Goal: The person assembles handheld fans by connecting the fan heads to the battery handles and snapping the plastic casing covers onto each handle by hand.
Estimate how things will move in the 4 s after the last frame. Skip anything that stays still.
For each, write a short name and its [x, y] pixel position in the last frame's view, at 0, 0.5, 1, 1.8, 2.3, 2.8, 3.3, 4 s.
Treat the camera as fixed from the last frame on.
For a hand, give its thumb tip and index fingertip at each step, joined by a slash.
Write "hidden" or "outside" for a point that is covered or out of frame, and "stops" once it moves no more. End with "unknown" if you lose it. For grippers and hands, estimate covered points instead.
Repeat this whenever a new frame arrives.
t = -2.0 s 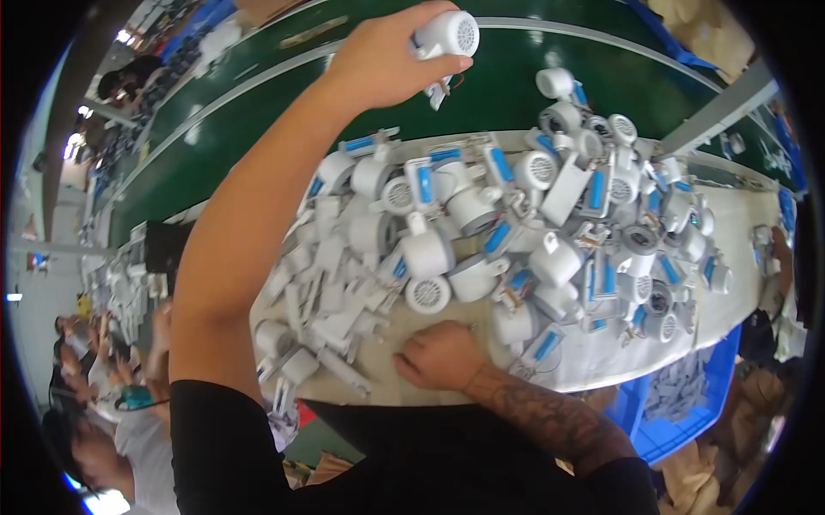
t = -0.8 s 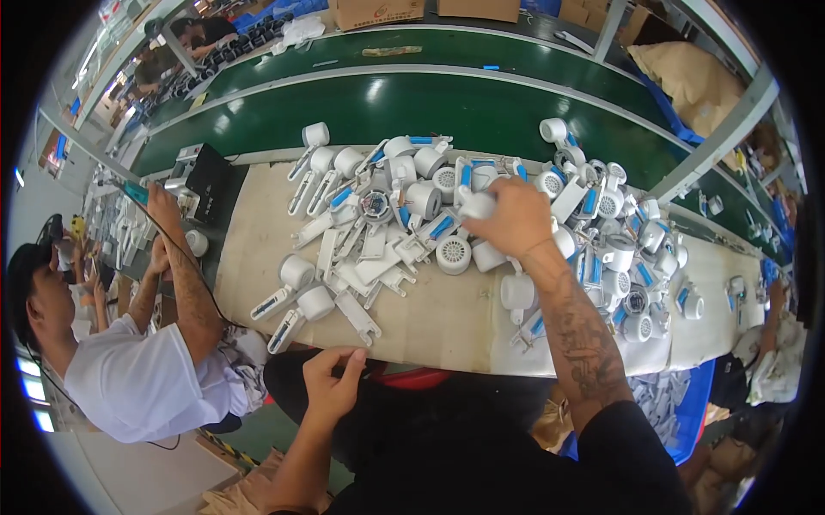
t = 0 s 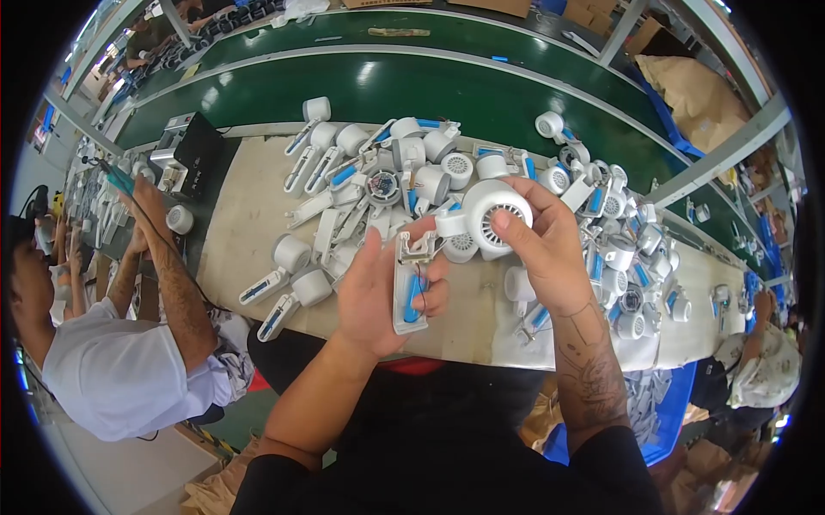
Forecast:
white handheld fan with blue battery: [467, 232] [461, 239] [452, 289] [284, 293] [313, 262] [317, 268] [331, 251] [346, 237]
white plastic handle cover: hidden hidden hidden [336, 257] [358, 267] [364, 282] [365, 272] [364, 263]
left hand: [395, 244]/[435, 224] [439, 277]/[454, 264] [462, 336]/[464, 317] [306, 298]/[322, 287] [309, 275]/[349, 245] [353, 279]/[348, 252] [366, 270]/[361, 243] [393, 261]/[386, 241]
right hand: [495, 214]/[492, 185] [481, 227]/[473, 178] [462, 294]/[444, 253] [395, 235]/[395, 228] [425, 277]/[414, 273] [406, 290]/[406, 285] [385, 288]/[383, 277] [405, 267]/[414, 246]

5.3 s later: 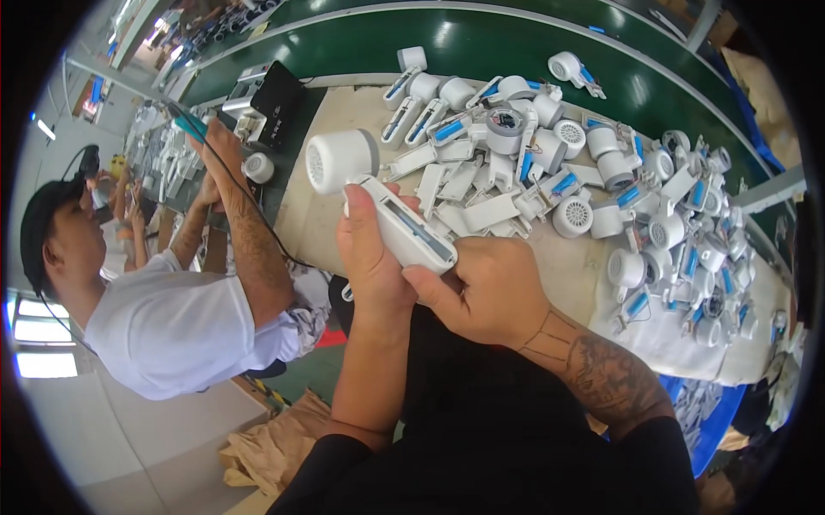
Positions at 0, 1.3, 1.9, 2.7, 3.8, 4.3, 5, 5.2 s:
white handheld fan with blue battery: [367, 193] [348, 145] [254, 172] stops
white handheld fan with blue battery: [572, 71] [547, 58] [545, 89] [573, 193] [531, 182] [547, 212] [509, 220] [507, 205]
white plastic handle cover: [406, 229] [338, 157] [324, 162] [324, 162] hidden hidden hidden hidden
left hand: [338, 190]/[388, 189] [355, 161]/[327, 151] [556, 191]/[496, 102] [566, 242]/[574, 226] [514, 233]/[518, 215] [534, 250]/[538, 235] [516, 251]/[516, 233] [511, 245]/[508, 224]
right hand: [416, 279]/[456, 279] [547, 68]/[553, 42] [566, 70]/[559, 70] [594, 169]/[549, 104] [541, 164]/[510, 110] [554, 178]/[514, 135] [504, 210]/[477, 170] [515, 206]/[500, 142]

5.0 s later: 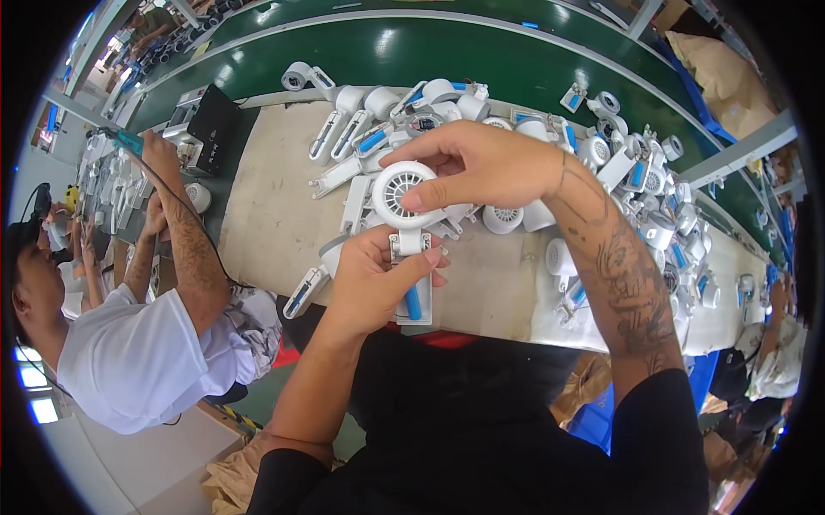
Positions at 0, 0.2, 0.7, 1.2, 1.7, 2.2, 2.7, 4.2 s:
white handheld fan with blue battery: [409, 225] [407, 212] [427, 192] [433, 229] [277, 253] [266, 234] [303, 200] [241, 153]
white handheld fan with blue battery: [596, 102] [596, 102] [596, 102] [596, 102] [596, 102] [596, 102] [596, 102] [554, 64]
white plastic handle cover: hidden hidden hidden hidden hidden [388, 176] [379, 203] [244, 168]
left hand: [437, 254]/[437, 236] [431, 248]/[428, 227] [431, 235]/[441, 224] [443, 259]/[448, 241] [298, 263]/[300, 243] [269, 241]/[291, 220] [321, 212]/[345, 184] [255, 166]/[242, 162]
right hand: [415, 215]/[392, 177] [420, 210]/[405, 148] [470, 156]/[438, 118] [433, 214]/[409, 175] [447, 140]/[448, 127] [396, 181]/[399, 176] [413, 208]/[406, 207] [556, 75]/[557, 50]

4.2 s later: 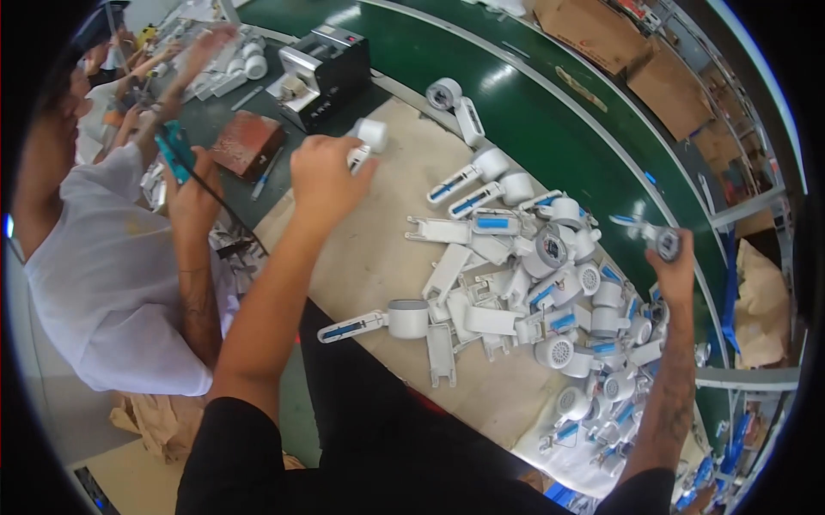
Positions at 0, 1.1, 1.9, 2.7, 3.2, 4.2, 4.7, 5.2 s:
white handheld fan with blue battery: [366, 142] [286, 160] [286, 160] [286, 160] [286, 160] [286, 160] hidden hidden
white handheld fan with blue battery: [655, 237] [513, 355] [517, 376] [385, 301] [440, 314] [467, 284] [485, 291] [557, 355]
white plastic handle cover: [490, 321] [490, 321] [490, 321] [483, 312] [505, 372] [484, 323] [495, 325] [538, 381]
left hand: [371, 165]/[359, 150] [460, 359]/[483, 352] [491, 397]/[498, 390] [398, 320]/[411, 303] [432, 319]/[462, 327] [459, 310]/[479, 293] [479, 294]/[492, 286] [481, 324]/[523, 310]
right hand: [654, 255]/[668, 235] [539, 361]/[544, 315] [537, 398]/[537, 329] [503, 322]/[502, 307] [515, 383]/[505, 368] [477, 352]/[489, 357] [497, 349]/[497, 354] [516, 407]/[542, 387]

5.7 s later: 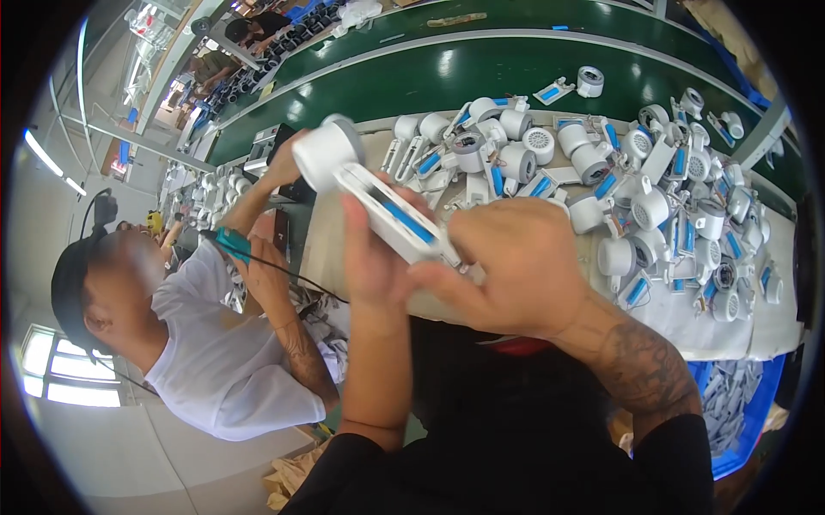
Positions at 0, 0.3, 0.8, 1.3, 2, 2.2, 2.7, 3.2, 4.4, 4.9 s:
white handheld fan with blue battery: [357, 184] [315, 196] [332, 203] stops
white handheld fan with blue battery: [576, 85] [576, 85] [576, 85] [562, 72] [540, 204] [534, 186] [538, 193] [516, 230] [437, 225] [443, 229]
white plastic handle cover: [398, 220] [332, 217] [343, 219] stops
white plastic handle cover: hidden hidden hidden hidden hidden hidden hidden hidden [498, 249] [478, 251]
left hand: [330, 203]/[369, 178] [329, 194]/[326, 203] [324, 231]/[323, 225] [316, 230]/[320, 224] [485, 203]/[516, 194] [473, 190]/[508, 185] [523, 228]/[535, 221] [528, 269]/[534, 260] [422, 230]/[465, 241] [464, 246]/[476, 232]
right hand: [431, 267]/[481, 263] [723, 328]/[696, 336] [561, 89]/[548, 76] [570, 90]/[566, 58] [556, 234]/[555, 167] [554, 203]/[557, 131] [564, 192]/[534, 114] [519, 224]/[501, 186] [512, 282]/[504, 251] [492, 267]/[501, 220]

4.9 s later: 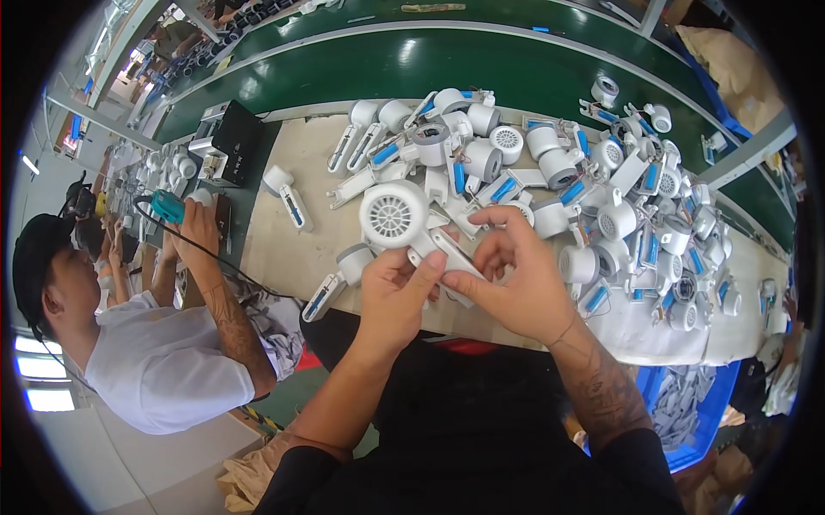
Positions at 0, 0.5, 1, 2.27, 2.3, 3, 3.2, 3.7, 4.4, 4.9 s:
white handheld fan with blue battery: [412, 232] [312, 220] [264, 218] stops
white handheld fan with blue battery: [602, 98] [602, 98] [579, 97] [507, 224] [506, 227] [502, 223] [518, 241] [396, 226] [300, 225] [375, 214]
white plastic handle cover: [454, 261] [354, 257] [265, 247] stops
white plastic handle cover: hidden hidden hidden hidden hidden hidden hidden hidden [441, 200] [433, 244]
left hand: [431, 250]/[443, 234] [333, 230]/[337, 226] [261, 238]/[245, 233] [485, 214]/[501, 204] [480, 217]/[496, 206] [492, 255]/[502, 238] [511, 270]/[516, 254] [394, 237]/[417, 238] [320, 234]/[352, 228] [410, 232]/[413, 212]
right hand: [460, 275]/[473, 224] [429, 297]/[439, 305] [565, 82]/[566, 74] [558, 215]/[517, 197] [555, 213]/[520, 195] [544, 204]/[526, 136] [545, 216]/[516, 164] [452, 198]/[451, 167] [458, 229]/[462, 218] [457, 261]/[461, 259]

